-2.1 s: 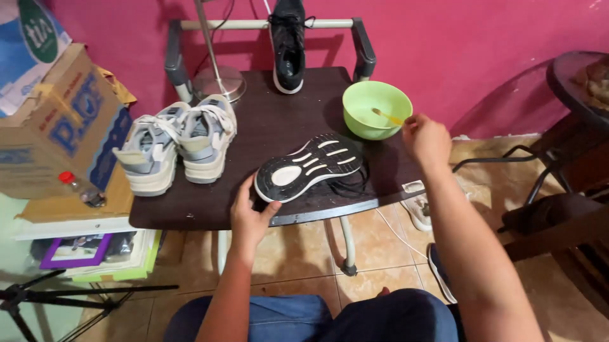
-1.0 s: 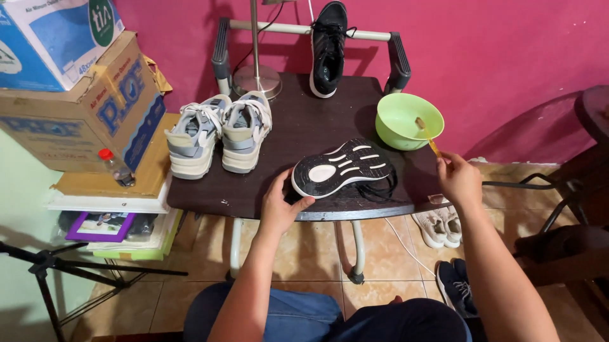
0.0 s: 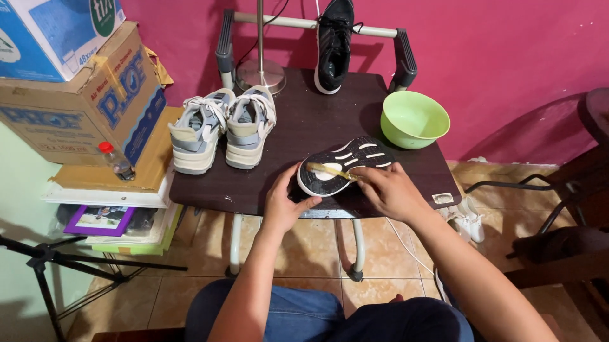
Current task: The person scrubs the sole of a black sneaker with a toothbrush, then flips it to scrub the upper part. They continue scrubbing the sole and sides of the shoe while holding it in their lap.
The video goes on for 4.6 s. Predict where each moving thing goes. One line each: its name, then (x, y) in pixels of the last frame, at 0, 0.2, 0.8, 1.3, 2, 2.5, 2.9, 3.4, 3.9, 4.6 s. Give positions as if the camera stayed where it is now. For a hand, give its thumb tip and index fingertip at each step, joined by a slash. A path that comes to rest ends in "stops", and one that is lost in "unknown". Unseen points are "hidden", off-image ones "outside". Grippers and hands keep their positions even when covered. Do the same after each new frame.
yellow toothbrush: (336, 172) (330, 174) (331, 169) (338, 182) (357, 186) (333, 178) (335, 190) (345, 198) (351, 189) (335, 160)
right hand: (361, 184)/(352, 171) (355, 182)/(353, 178) (354, 176)/(354, 172) (367, 189)/(358, 180) (383, 195)/(374, 187) (361, 187)/(352, 180) (365, 205)/(354, 194) (370, 222)/(360, 209) (385, 204)/(370, 194) (361, 179)/(355, 172)

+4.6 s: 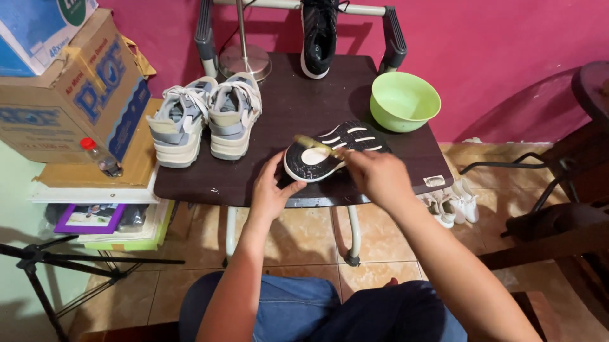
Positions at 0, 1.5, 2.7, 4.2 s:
yellow toothbrush: (321, 147) (370, 156) (374, 138) (348, 173)
right hand: (348, 166)/(342, 159) (393, 183)/(386, 171) (386, 159)/(383, 149) (362, 200)/(357, 186)

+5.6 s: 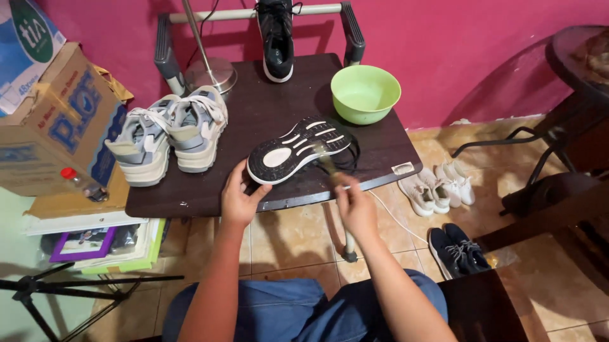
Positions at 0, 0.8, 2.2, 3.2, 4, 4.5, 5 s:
black sneaker with white midsole: (300, 151) (302, 149) (282, 198) (288, 194) (285, 197) (273, 209) (277, 231)
yellow toothbrush: (328, 165) (363, 168) (323, 180) (267, 228) (354, 176) (320, 199) (335, 169)
left hand: (275, 183)/(250, 158) (291, 186)/(239, 139) (252, 208)/(218, 201) (273, 219)/(228, 199) (278, 221)/(238, 197) (263, 252)/(211, 227) (226, 272)/(233, 252)
right hand: (339, 191)/(336, 177) (368, 193)/(365, 182) (334, 211)/(333, 196) (295, 246)/(284, 237) (368, 203)/(363, 192) (346, 221)/(337, 209) (359, 201)/(352, 186)

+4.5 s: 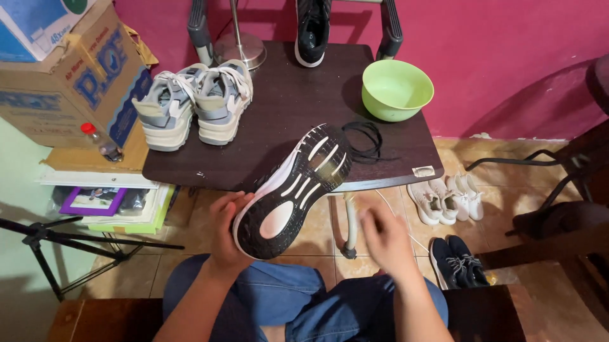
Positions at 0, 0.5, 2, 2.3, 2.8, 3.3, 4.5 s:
black sneaker with white midsole: (292, 192) (295, 214) (266, 246) (271, 305) (285, 271) (276, 283) outside
yellow toothbrush: (340, 189) (362, 161) (345, 221) (314, 278) (311, 278) (317, 272) (391, 279)
left hand: (276, 233)/(230, 200) (240, 247)/(249, 228) (225, 288)/(241, 311) (221, 319)/(235, 340) (274, 306)/(226, 226) (267, 307)/(201, 234) outside
right hand: (364, 215)/(356, 201) (382, 196)/(377, 180) (382, 270)/(375, 251) (359, 315)/(345, 298) (359, 305)/(346, 303) (359, 304)/(346, 298) (425, 318)/(419, 298)

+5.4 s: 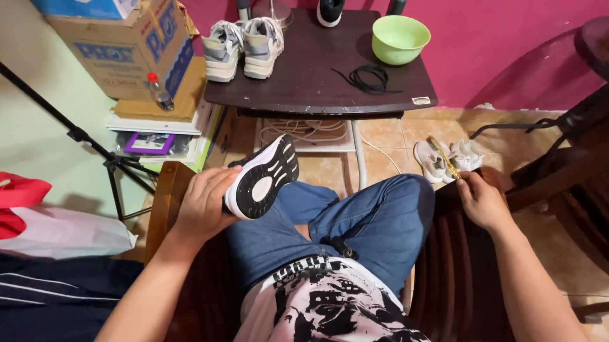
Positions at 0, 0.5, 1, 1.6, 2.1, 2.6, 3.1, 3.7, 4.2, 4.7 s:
black sneaker with white midsole: (264, 178) (276, 185) (266, 181) (270, 182) (244, 152) (242, 156) (248, 167) (259, 178) (260, 182) (282, 82)
left hand: (256, 214)/(235, 177) (251, 224)/(231, 188) (260, 212)/(245, 172) (259, 217)/(243, 176) (229, 188)/(190, 166) (235, 190)/(196, 158) (239, 199)/(211, 163) (248, 208)/(224, 166) (240, 208)/(236, 158) (254, 102)/(261, 50)
right hand: (460, 181)/(459, 177) (457, 184)/(454, 184) (456, 186)/(453, 189) (459, 184)/(457, 189) (462, 183)/(461, 188) (458, 182)/(459, 190) (459, 172)/(459, 172) (459, 175)/(459, 179) (452, 179)/(452, 184) (450, 182)/(451, 188)

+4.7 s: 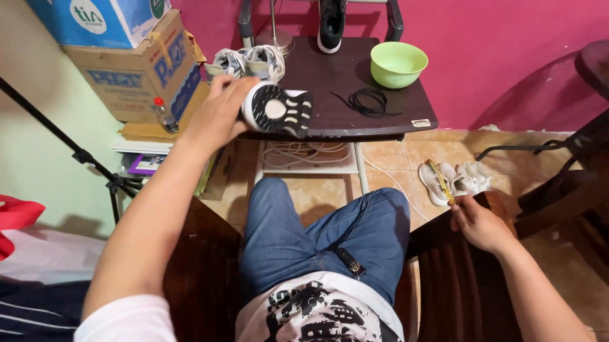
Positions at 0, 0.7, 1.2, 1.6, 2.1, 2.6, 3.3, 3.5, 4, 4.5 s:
black sneaker with white midsole: (278, 109) (295, 99) (286, 94) (289, 97) (287, 101) (285, 101) (285, 105) (284, 110) (280, 123) (281, 123)
yellow toothbrush: (443, 184) (331, 94) (301, 87) (294, 97) (289, 104) (288, 92) (285, 121) (291, 128) (300, 145) (285, 136)
left hand: (250, 128)/(256, 79) (270, 119)/(278, 69) (271, 117)/(273, 68) (269, 119)/(272, 71) (267, 122)/(266, 75) (268, 124)/(264, 77) (267, 129)/(259, 81) (267, 138)/(255, 90) (261, 153)/(243, 116) (259, 152)/(243, 116)
right hand: (454, 207)/(455, 213) (346, 127)/(342, 107) (312, 119)/(308, 99) (308, 121)/(300, 103) (302, 129)/(296, 112) (305, 122)/(298, 105) (307, 144)/(297, 128) (309, 152)/(301, 133) (306, 172)/(305, 154) (298, 158)/(291, 140)

